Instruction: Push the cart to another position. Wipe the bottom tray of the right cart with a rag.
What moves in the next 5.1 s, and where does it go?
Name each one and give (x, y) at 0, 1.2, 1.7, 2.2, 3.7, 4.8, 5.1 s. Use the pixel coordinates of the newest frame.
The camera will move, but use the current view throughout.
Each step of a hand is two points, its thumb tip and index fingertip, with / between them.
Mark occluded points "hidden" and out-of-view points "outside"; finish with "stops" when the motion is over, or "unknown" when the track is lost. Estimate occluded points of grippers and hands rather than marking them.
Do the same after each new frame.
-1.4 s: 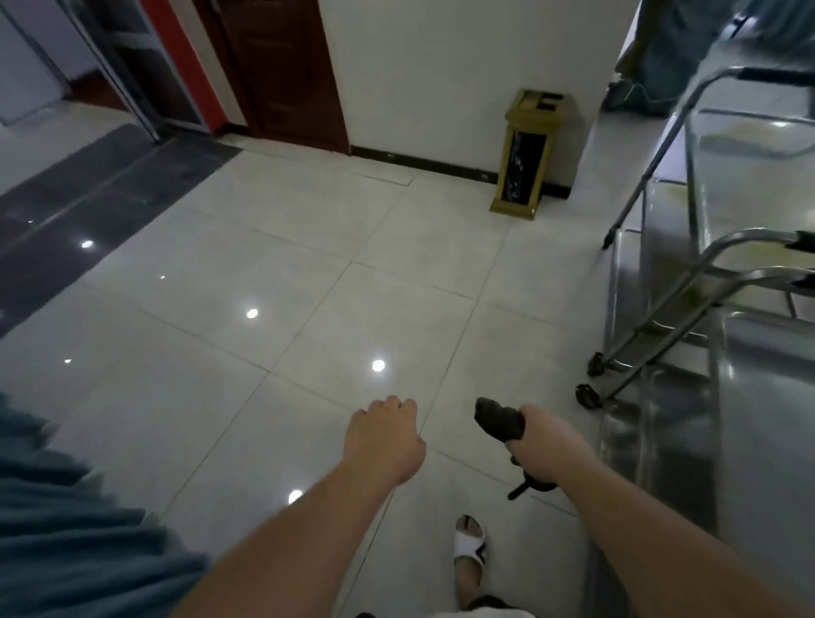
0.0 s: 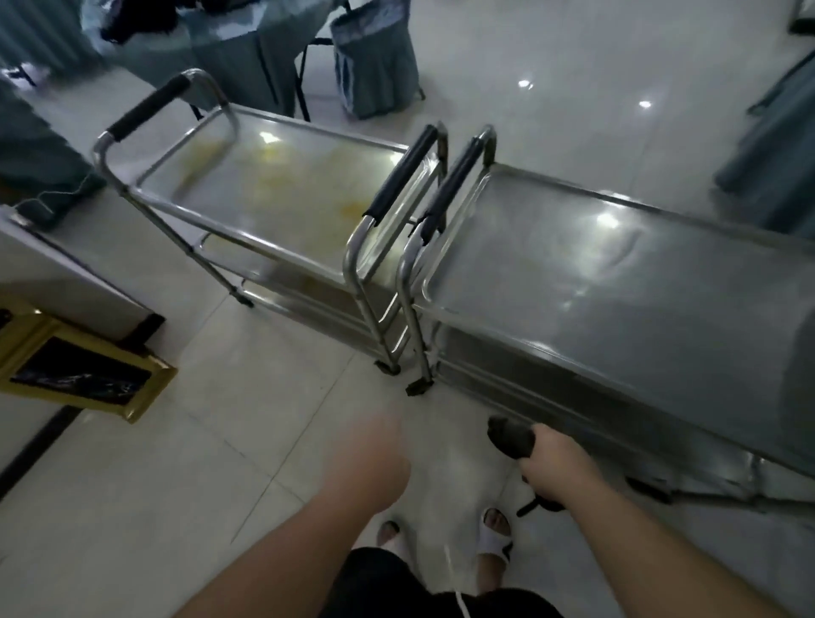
black rag: (516, 442) (502, 428) (479, 394) (465, 359) (468, 342) (448, 362) (471, 382)
left hand: (402, 447)/(396, 430) (441, 417)/(440, 406) (452, 392)/(453, 382) (444, 389)/(447, 377) (432, 359)/(430, 362) stops
right hand: (530, 458)/(527, 448) (512, 437)/(511, 430) (485, 405)/(485, 389) (470, 367)/(472, 358) (457, 344)/(464, 331) (436, 368)/(433, 355) (460, 386)/(463, 373)

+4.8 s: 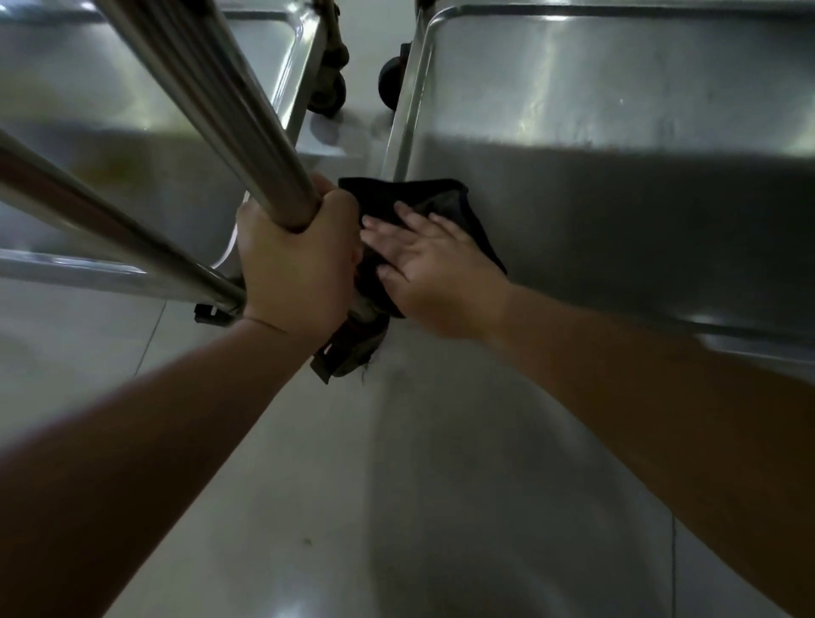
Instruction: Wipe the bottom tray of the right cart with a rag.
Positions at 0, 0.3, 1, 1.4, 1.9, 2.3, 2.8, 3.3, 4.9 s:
black rag: (414, 232) (515, 273) (557, 273) outside outside outside outside outside outside
left hand: (346, 205)/(340, 219) (341, 201)/(337, 215) (430, 363)/(403, 358) (653, 313)/(641, 254) (746, 284)/(714, 220) (697, 292)/(667, 226) (714, 304)/(661, 237) (706, 307)/(660, 239) (705, 302)/(673, 232)
right hand: (381, 261)/(358, 225) (485, 298)/(475, 253) (528, 305)/(510, 253) outside outside/(785, 279) outside outside outside outside

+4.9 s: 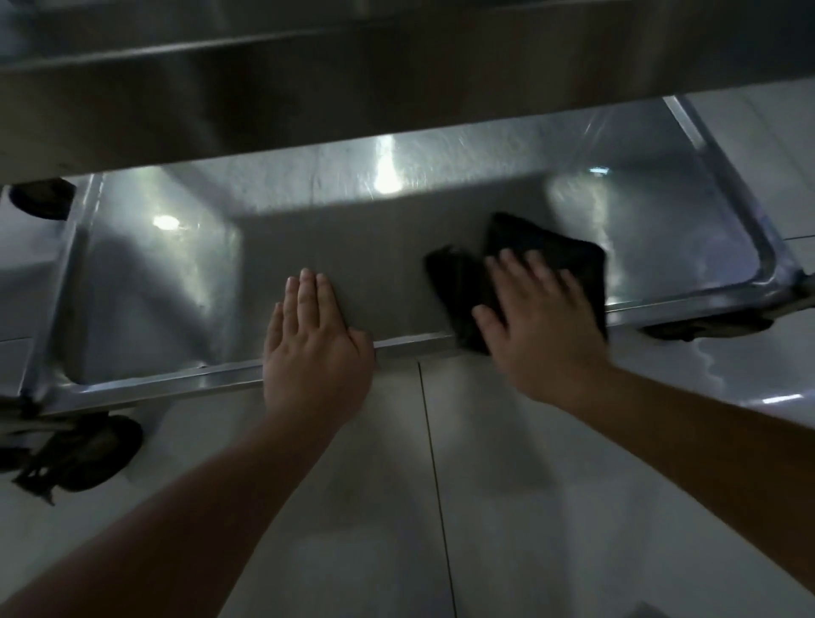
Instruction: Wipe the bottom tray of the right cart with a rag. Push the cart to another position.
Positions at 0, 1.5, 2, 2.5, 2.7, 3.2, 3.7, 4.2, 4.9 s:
black rag: (520, 278) (625, 249) (243, 225) (410, 251) (587, 230) (421, 289) (282, 349) outside hidden
left hand: (348, 321)/(312, 269) (163, 353)/(119, 311) (164, 349)/(117, 308) (158, 353)/(116, 311) (159, 354)/(117, 310) (159, 354)/(119, 311) (168, 350)/(132, 305) outside/(162, 584) unknown
right hand: (483, 303)/(497, 261) (619, 200)/(640, 181) (204, 252)/(223, 212) (384, 274)/(391, 230) (562, 229)/(596, 211) (375, 327)/(406, 271) (285, 378)/(274, 353) outside unknown

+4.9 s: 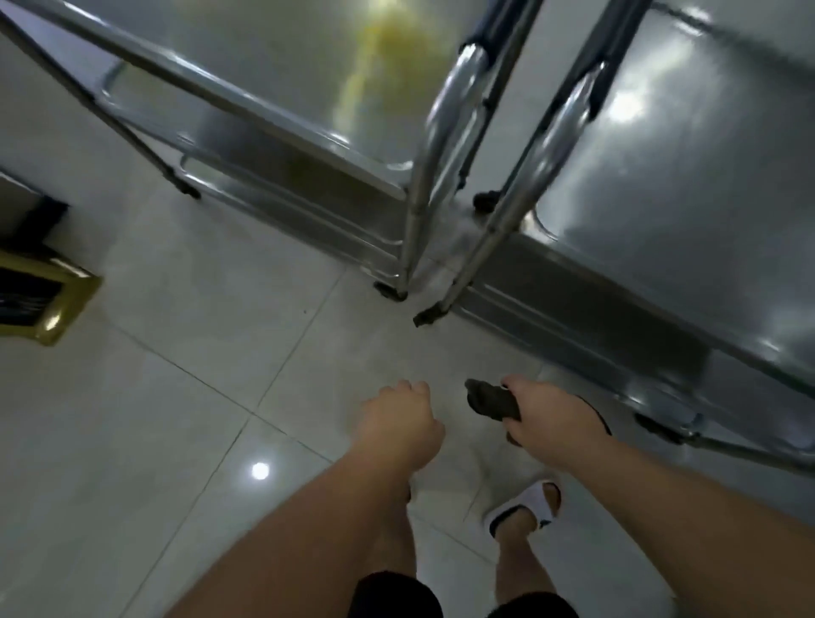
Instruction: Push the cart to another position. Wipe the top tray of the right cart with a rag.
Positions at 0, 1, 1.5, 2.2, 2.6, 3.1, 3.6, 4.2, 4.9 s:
black rag: (499, 401) outside outside outside outside outside outside outside outside
left hand: (431, 414)/(420, 390) outside outside outside outside outside outside outside outside
right hand: (508, 416)/(508, 403) outside outside outside outside outside outside outside outside

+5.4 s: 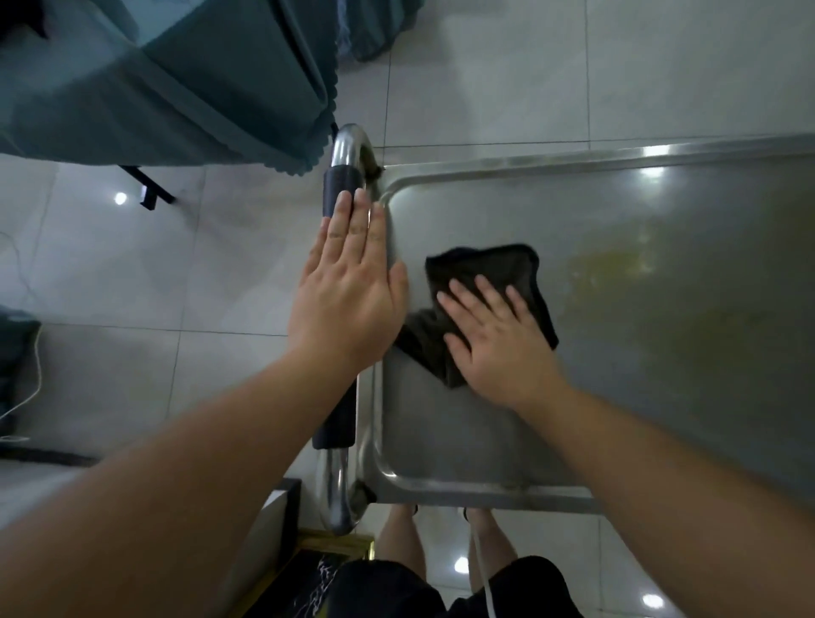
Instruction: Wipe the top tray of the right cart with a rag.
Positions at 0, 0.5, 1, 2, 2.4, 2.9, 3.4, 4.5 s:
black rag: (478, 306) (487, 256) (559, 413) (629, 415) (649, 294) (660, 236) (719, 400) (594, 438)
right hand: (451, 339)/(447, 299) (458, 282)/(459, 243) (534, 446)/(526, 397) (601, 449)/(597, 396) (620, 325)/(611, 285) (629, 259)/(626, 220) (694, 428)/(673, 381) (548, 459)/(574, 414)

